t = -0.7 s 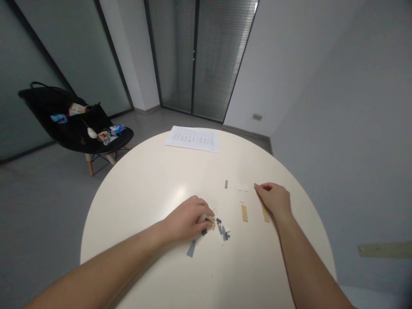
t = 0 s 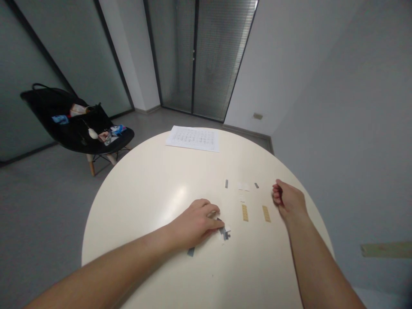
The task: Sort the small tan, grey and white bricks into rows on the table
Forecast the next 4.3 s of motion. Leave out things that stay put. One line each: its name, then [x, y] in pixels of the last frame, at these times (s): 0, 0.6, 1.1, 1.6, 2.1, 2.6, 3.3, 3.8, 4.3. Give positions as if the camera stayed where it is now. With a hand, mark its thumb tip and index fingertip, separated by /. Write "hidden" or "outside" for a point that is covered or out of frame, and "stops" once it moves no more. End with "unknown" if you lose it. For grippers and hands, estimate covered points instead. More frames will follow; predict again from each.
small grey brick: [223, 231] [220, 231] [216, 207] [215, 204] [220, 201] [265, 185] [260, 185] stops
long narrow grey plate: [221, 226] [221, 216] stops
left hand: [217, 229]/[226, 227] [217, 230]/[222, 233] [211, 205]/[214, 205] [215, 205]/[213, 203] [215, 207]/[208, 205] [206, 197]/[201, 197] [205, 197]/[200, 197] [206, 199]/[201, 199] [212, 217]/[216, 215]
right hand: [274, 179]/[276, 186] [273, 179]/[276, 186] [255, 187]/[255, 193] [218, 206]/[215, 206] [224, 200]/[222, 200] [267, 182]/[265, 181] [261, 184]/[261, 184] [261, 181]/[261, 186] [267, 180]/[264, 184]

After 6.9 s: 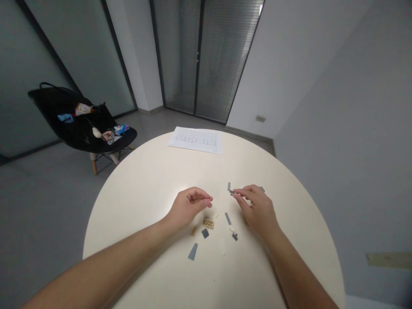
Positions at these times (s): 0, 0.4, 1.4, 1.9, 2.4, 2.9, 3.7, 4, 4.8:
dark grey T-shaped brick: [232, 192] [224, 197] stops
dark grey T-shaped brick: [235, 236] [235, 236] [235, 236] [234, 235] [236, 232] [240, 230] [241, 198] [238, 199] [229, 198]
left hand: [212, 202]/[209, 199] [207, 195]/[204, 195] [208, 200]/[206, 199] stops
right hand: [236, 195]/[233, 193] [228, 197]/[226, 197] [233, 199]/[232, 201] [238, 234]/[240, 239] [242, 242]/[242, 246] [239, 226]/[243, 230] [246, 197]/[237, 194] [241, 198]/[236, 194] [231, 199]/[227, 201]

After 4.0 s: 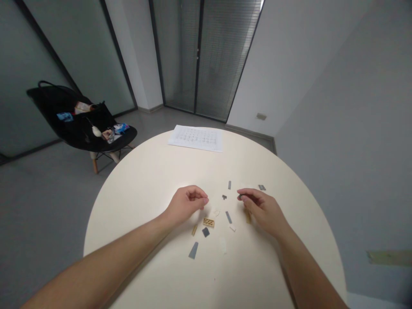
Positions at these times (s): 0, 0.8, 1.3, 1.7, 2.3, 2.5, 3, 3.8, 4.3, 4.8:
dark grey T-shaped brick: [239, 197] [230, 197] stops
wide tan plate: [209, 222] [209, 222] [209, 222] [209, 224] [209, 222] [209, 220] [205, 216] [208, 211] [229, 194] [248, 192]
left hand: [209, 200]/[207, 200] [208, 200]/[206, 199] [209, 202]/[206, 202] [211, 218]/[212, 218] [209, 223]/[211, 223] [209, 222]/[209, 226] [202, 218]/[208, 219] [209, 215]/[198, 213] [204, 201]/[207, 199] [203, 212]/[203, 213]
right hand: [243, 197]/[237, 193] [232, 198]/[228, 199] [231, 197]/[228, 200] [230, 196]/[227, 199] [272, 185]/[270, 185] [272, 184]/[271, 185] [271, 185]/[269, 185] [212, 216]/[208, 211] [233, 198]/[233, 196] [250, 196]/[253, 193]

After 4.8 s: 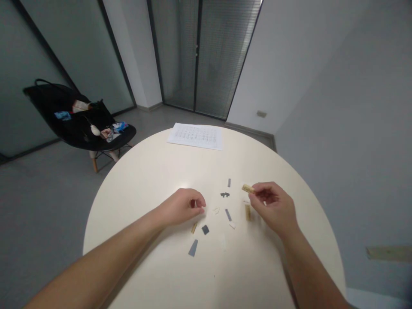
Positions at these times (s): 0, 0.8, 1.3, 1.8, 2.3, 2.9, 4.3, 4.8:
wide tan plate: [248, 189] [276, 181] [284, 181] [281, 190] [269, 197] [267, 197] stops
grey wedge plate: [193, 248] [196, 244] [200, 236] [200, 236] [200, 236] [200, 236] [204, 238] [213, 213]
left hand: [202, 209]/[203, 210] [197, 254]/[190, 232] [204, 243]/[192, 228] [203, 230]/[192, 226] [205, 228]/[192, 226] [203, 228]/[193, 225] [199, 251]/[199, 239] [215, 213]/[210, 211]
right hand: [250, 194]/[253, 190] [272, 184]/[280, 186] [278, 183]/[282, 175] [279, 189]/[280, 187] [266, 194]/[271, 196] [266, 194]/[268, 198] [273, 183]/[275, 192] [233, 206]/[233, 207]

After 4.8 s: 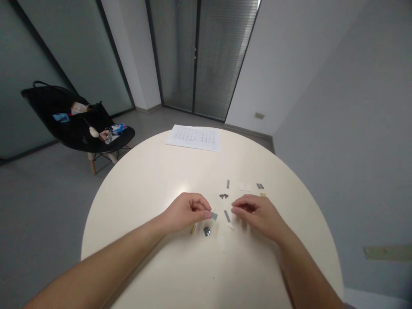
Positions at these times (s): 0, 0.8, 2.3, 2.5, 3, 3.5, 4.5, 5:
grey wedge plate: [212, 215] [245, 197] [255, 195] [257, 195] [261, 199] [258, 220] [249, 236] [249, 237]
left hand: [214, 215]/[209, 213] [211, 214]/[207, 215] [210, 212]/[206, 214] [210, 213]/[206, 214] [210, 212]/[206, 214] [209, 212]/[206, 213] [209, 212]/[205, 215] [208, 223]/[209, 225]
right hand: [232, 208]/[232, 209] [251, 196]/[247, 199] [260, 192]/[259, 193] [262, 193]/[261, 195] [261, 194]/[262, 191] [259, 216]/[258, 217] [251, 230]/[252, 231] [250, 223]/[250, 225]

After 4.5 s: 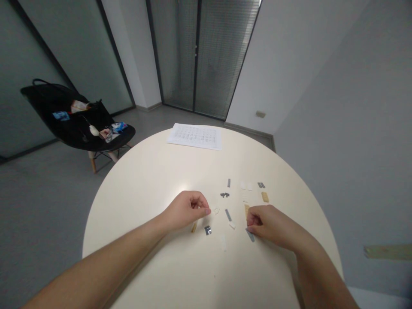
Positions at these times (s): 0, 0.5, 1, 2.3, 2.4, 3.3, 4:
white wedge plate: [223, 243] [223, 243] [224, 245] [223, 213] [224, 213] [261, 237] [257, 236]
left hand: [210, 211]/[206, 213] [209, 221]/[210, 223] [224, 247]/[227, 242] [223, 217]/[212, 215] [224, 218]/[214, 215] [215, 208]/[209, 208] [212, 202]/[207, 203]
right hand: [253, 228]/[253, 230] [251, 221]/[251, 223] [251, 221]/[251, 223] [225, 213]/[226, 214] [225, 213]/[224, 212] [262, 235]/[264, 237] [261, 234]/[268, 241]

